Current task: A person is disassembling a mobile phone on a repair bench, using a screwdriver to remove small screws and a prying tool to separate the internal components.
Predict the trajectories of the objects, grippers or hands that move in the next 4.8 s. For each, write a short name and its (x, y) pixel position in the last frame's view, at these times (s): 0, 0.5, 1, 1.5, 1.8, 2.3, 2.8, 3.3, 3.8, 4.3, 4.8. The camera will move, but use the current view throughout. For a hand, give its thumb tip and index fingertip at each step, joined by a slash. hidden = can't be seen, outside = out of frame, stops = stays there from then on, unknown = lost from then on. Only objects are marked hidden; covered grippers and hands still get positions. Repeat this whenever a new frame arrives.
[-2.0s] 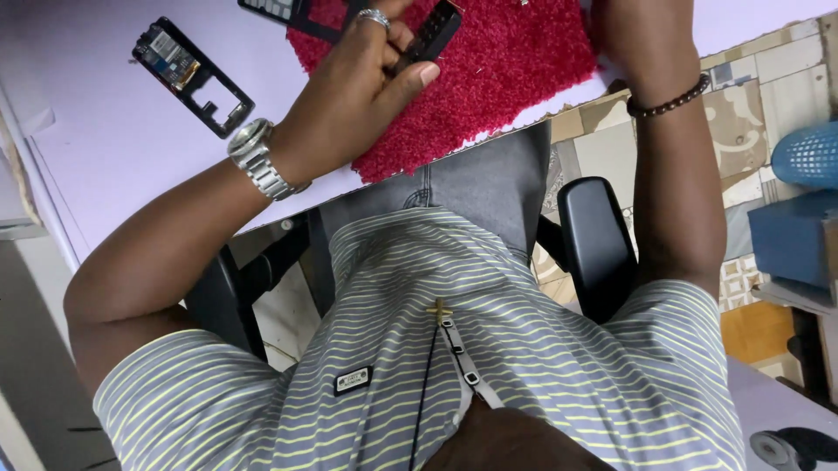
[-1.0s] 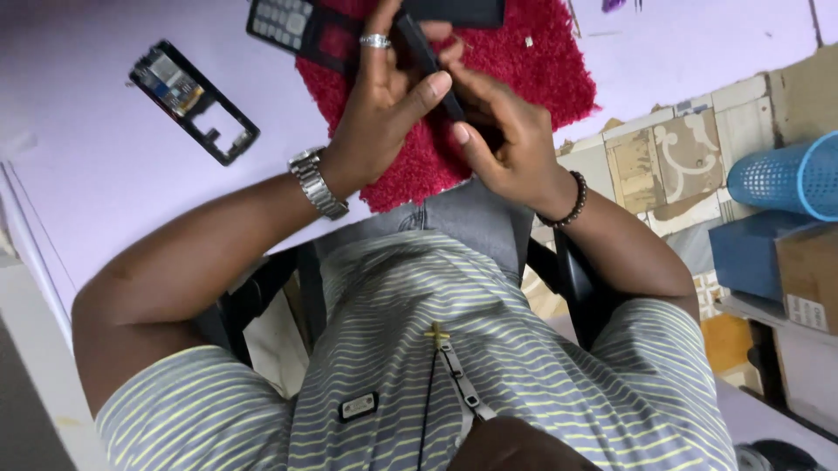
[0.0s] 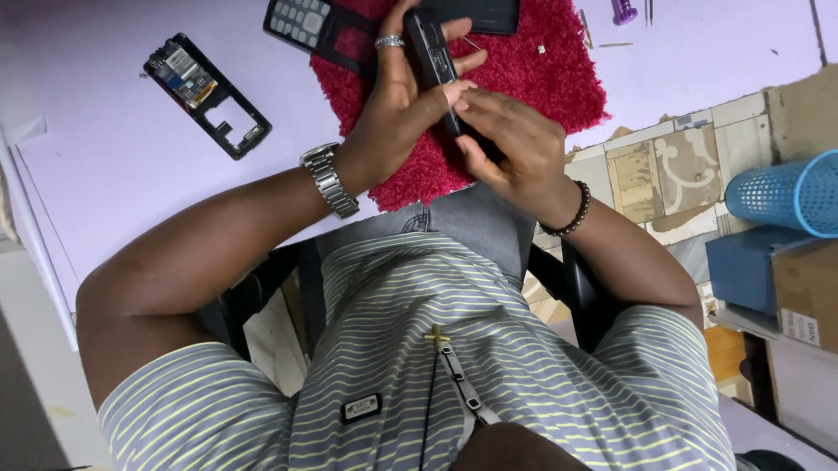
black mobile phone with open back: (433, 68) (463, 78) (476, 83) (475, 77) (471, 80) (466, 97) (439, 71) (437, 73) (447, 74) (470, 69) (483, 78)
left hand: (459, 88)/outside (479, 119)/(444, 3) (481, 141)/(462, 35) (484, 148)/(452, 25) (464, 125)/(445, 26) (462, 134)/(421, 6) (447, 80)/(406, 1) (446, 84)/(408, 1) (446, 99)/(448, 18) (479, 132)/(459, 22) (485, 145)/(473, 30)
right hand: (455, 136)/(460, 110) (459, 140)/(472, 98) (510, 127)/(495, 58) (472, 165)/(486, 81) (481, 150)/(473, 77) (506, 126)/(468, 98) (487, 124)/(481, 112) (470, 135)/(477, 112) (459, 131)/(470, 108) (461, 145)/(519, 75) (461, 153)/(502, 81)

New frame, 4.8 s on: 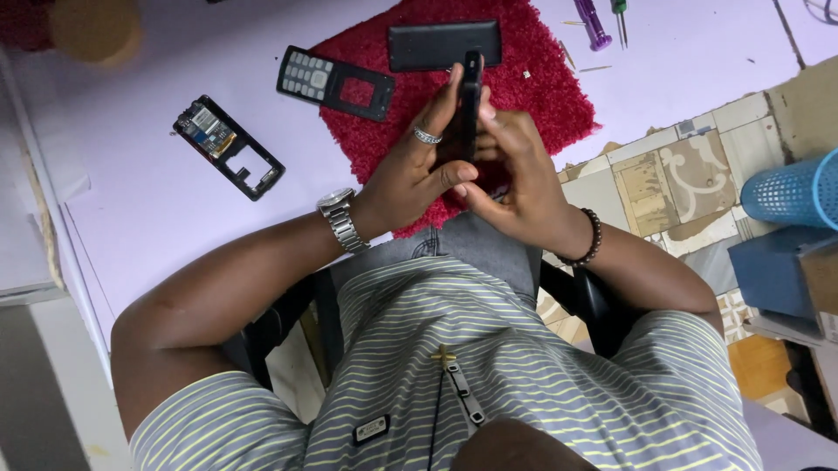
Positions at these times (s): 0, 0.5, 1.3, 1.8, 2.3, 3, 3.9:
black mobile phone with open back: (469, 111) (475, 122) (441, 127) (460, 133) (461, 139) (457, 136) (464, 143)
left hand: (476, 170)/(456, 71) (458, 161)/(469, 83) (446, 134)/(454, 101) (474, 137)/(471, 133) (475, 146)/(474, 144) (451, 117)/(475, 110) (466, 132)/(480, 86)
right hand: (457, 180)/(485, 113) (453, 188)/(491, 98) (456, 195)/(454, 164) unknown

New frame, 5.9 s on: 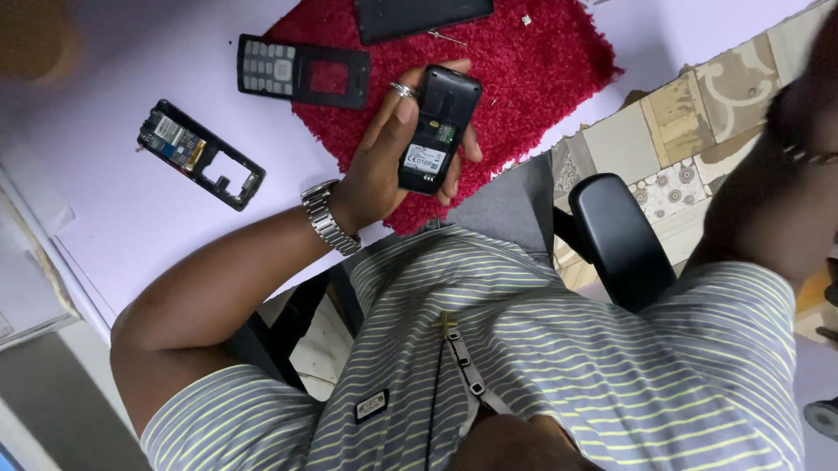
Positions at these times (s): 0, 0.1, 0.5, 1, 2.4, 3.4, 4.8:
black mobile phone with open back: (437, 130) (436, 130) (432, 131) (432, 132) (439, 147) (447, 158) (416, 105)
thin metal prying tool: hidden hidden (521, 86) (490, 101) (480, 125) (497, 133) (479, 153)
left hand: (419, 109)/(466, 69) (436, 124)/(459, 67) (446, 131)/(452, 97) (447, 133)/(445, 98) (451, 152)/(449, 122) (460, 166)/(465, 132) (389, 107)/(410, 66)

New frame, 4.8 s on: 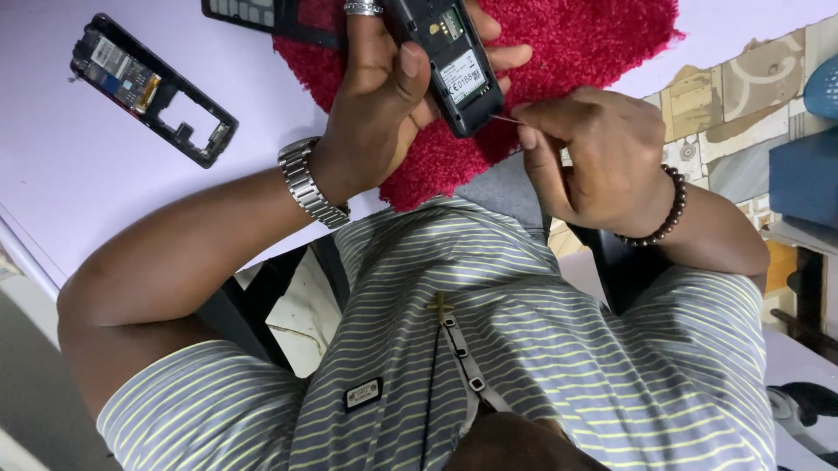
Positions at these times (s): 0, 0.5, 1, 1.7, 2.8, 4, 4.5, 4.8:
black mobile phone with open back: (449, 55) (458, 62) (465, 74) (457, 57) (423, 38) (423, 45) (415, 35) (417, 40)
thin metal prying tool: (511, 120) (492, 146) (486, 158) (483, 142) (477, 115) (487, 108) (479, 94) (482, 95)
left hand: (416, 56)/outside (425, 75)/outside (431, 86)/outside (435, 81)/outside (419, 52)/outside (436, 80)/outside (419, 36)/outside (427, 54)/outside
right hand: (530, 125)/(517, 121) (516, 147)/(501, 147) (518, 158)/(505, 157) (501, 154)/(504, 153) (493, 123)/(495, 139) (499, 121)/(510, 126) (491, 94)/(507, 135) (486, 101)/(500, 126)

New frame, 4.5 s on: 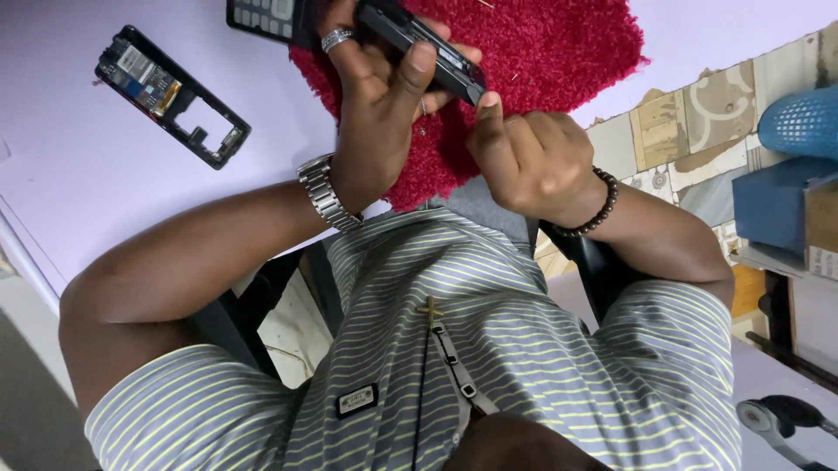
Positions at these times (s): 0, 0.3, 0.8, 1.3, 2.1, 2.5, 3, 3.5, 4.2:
black mobile phone with open back: (422, 48) (426, 49) (442, 55) (453, 60) (436, 54) (438, 53) (430, 44) (435, 54) (432, 51)
thin metal prying tool: (477, 102) (479, 103) (471, 115) (476, 121) (472, 113) (470, 108) (517, 83) (468, 123) (506, 96)
left hand: (427, 48)/outside (435, 62)/outside (442, 94)/(406, 8) (461, 107)/(427, 19) (457, 71)/(391, 4) (461, 81)/outside (435, 53)/outside (454, 79)/(411, 4) (446, 62)/(397, 41)
right hand: (488, 101)/(501, 139) (483, 108)/(496, 130) (485, 130)/(487, 122) (486, 133)/(499, 134) (486, 98)/(485, 96) (480, 112)/(489, 123) (517, 94)/(519, 101) (485, 114)/(481, 103) (509, 114)/(518, 118)

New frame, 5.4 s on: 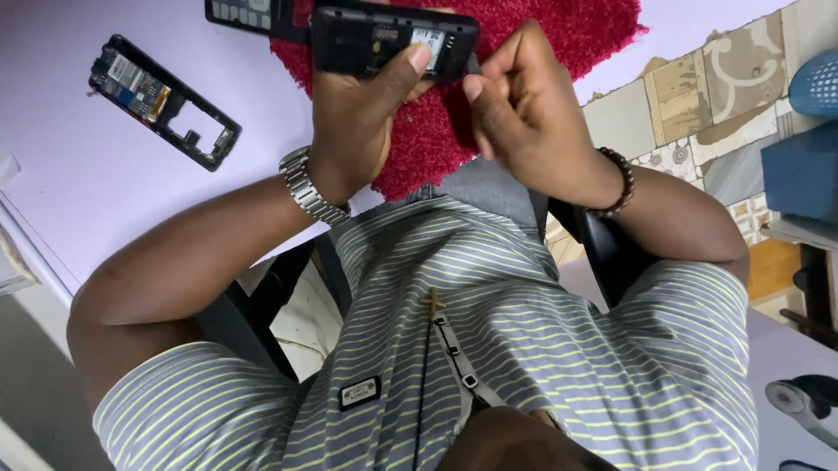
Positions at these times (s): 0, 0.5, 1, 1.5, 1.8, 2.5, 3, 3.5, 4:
black mobile phone with open back: (394, 43) (402, 37) (403, 32) (421, 42) (446, 44) (448, 47) (450, 49) (435, 40) (426, 32)
thin metal prying tool: (473, 68) (462, 93) (514, 10) hidden hidden hidden (503, 14) stops
left hand: (426, 53)/(405, 11) (423, 57)/outside (408, 46)/(394, 3) (424, 52)/outside (461, 91)/(437, 6) (460, 90)/(453, 51) (462, 93)/(462, 37) (444, 72)/(422, 15) (424, 58)/(424, 2)
right hand: (470, 84)/(491, 89) (463, 94)/(483, 107) (533, 10)/(543, 21) (462, 112)/(480, 28) (474, 99)/(470, 50) (464, 93)/(455, 37) (473, 90)/(455, 31) (456, 100)/(483, 12) (494, 27)/(524, 16)

